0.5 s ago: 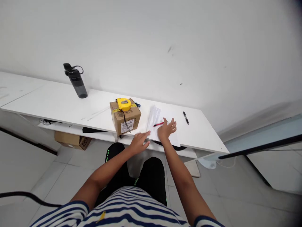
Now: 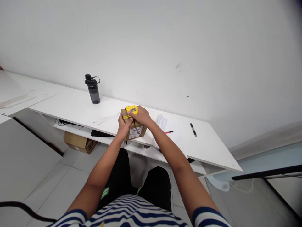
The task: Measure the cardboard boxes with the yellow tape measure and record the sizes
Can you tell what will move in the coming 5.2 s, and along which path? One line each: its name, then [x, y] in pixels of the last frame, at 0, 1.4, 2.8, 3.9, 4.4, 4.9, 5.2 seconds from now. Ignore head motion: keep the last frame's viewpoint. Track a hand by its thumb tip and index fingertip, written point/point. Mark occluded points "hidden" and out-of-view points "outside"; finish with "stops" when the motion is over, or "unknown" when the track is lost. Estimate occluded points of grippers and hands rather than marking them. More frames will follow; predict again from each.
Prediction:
yellow tape measure: [132, 110] [161, 123] [127, 106] [127, 108] [134, 112] [150, 119] [132, 110]
left hand: [132, 117]/[125, 111] [128, 117]/[131, 113] [121, 112]/[124, 109] stops
right hand: [128, 111]/[134, 109] [163, 129]/[160, 110] [127, 110]/[127, 99] [126, 110]/[126, 102] [135, 115]/[133, 107] [150, 122]/[149, 112] [133, 114]/[132, 104]

